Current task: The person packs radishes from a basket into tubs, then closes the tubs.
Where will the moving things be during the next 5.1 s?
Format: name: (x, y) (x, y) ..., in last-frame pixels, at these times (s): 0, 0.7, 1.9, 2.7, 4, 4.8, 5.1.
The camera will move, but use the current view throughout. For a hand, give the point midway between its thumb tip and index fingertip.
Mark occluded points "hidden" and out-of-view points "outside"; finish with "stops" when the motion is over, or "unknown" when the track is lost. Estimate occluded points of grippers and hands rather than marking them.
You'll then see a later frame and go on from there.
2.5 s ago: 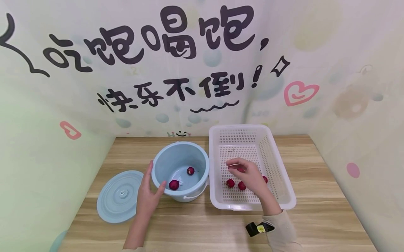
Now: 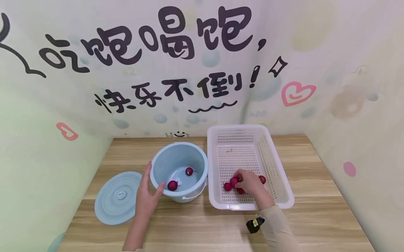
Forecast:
red radish: (234, 181) (232, 169) (221, 161) (209, 162) (195, 182) stops
right hand: (234, 182) (231, 169) (221, 161) (209, 163) (216, 165) (224, 171) (225, 174)

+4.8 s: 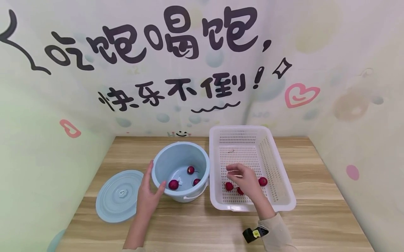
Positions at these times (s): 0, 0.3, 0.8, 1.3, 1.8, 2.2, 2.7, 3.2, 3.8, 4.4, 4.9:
red radish: (229, 186) (229, 186) (229, 186) (228, 190) (225, 185) (225, 178) (218, 168) (210, 166) (189, 185) hidden hidden
right hand: (226, 171) (227, 175) (224, 186) (227, 191) (224, 186) (223, 177) (218, 168) (210, 166) (204, 167) (215, 167) (224, 168)

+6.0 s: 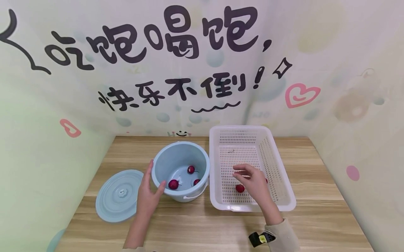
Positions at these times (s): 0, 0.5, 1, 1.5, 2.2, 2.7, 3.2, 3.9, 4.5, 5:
red radish: (240, 188) (240, 188) (240, 188) (240, 188) (237, 191) (237, 192) (236, 192) (233, 186) (234, 182) (233, 180)
right hand: (233, 171) (234, 173) (235, 176) (235, 181) (236, 192) (236, 191) (234, 194) (233, 187) (233, 182) (232, 179)

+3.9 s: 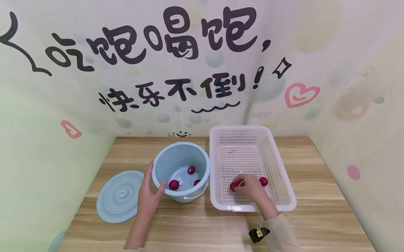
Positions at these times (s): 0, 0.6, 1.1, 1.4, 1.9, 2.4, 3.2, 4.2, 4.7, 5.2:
red radish: (234, 186) (234, 182) (233, 180) (232, 178) (229, 175) (225, 171) (218, 167) (201, 177) stops
right hand: (233, 187) (233, 182) (232, 179) (232, 178) (229, 174) (224, 171) (216, 166) (204, 166) (219, 165) (239, 166)

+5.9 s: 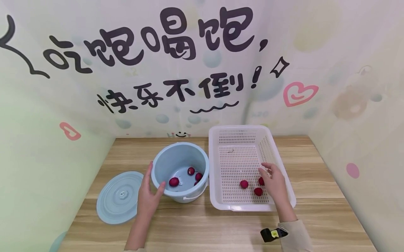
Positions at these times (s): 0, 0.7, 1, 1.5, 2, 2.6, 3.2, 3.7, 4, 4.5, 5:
red radish: (261, 181) (252, 186) (249, 189) (248, 184) (243, 177) (233, 169) (217, 167) (208, 168) (203, 168) (184, 172) (184, 172)
right hand: (260, 165) (250, 188) (249, 190) (247, 185) (243, 177) (233, 169) (217, 167) (208, 167) (202, 168) (211, 163) (229, 163)

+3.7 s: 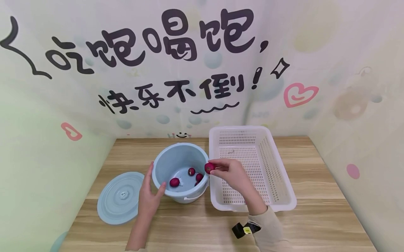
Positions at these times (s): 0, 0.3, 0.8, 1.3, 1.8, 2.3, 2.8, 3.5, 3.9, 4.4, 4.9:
red radish: (209, 168) (204, 168) (185, 172) stops
red radish: (243, 181) (243, 181) (243, 181) (243, 181) (243, 181) (243, 181) (243, 181) (239, 184) (239, 180) (227, 173) (210, 167)
right hand: (209, 167) (203, 168) (212, 163) (230, 163) (239, 166) (240, 171) (239, 182) (238, 184) (237, 180) (227, 172) (209, 167)

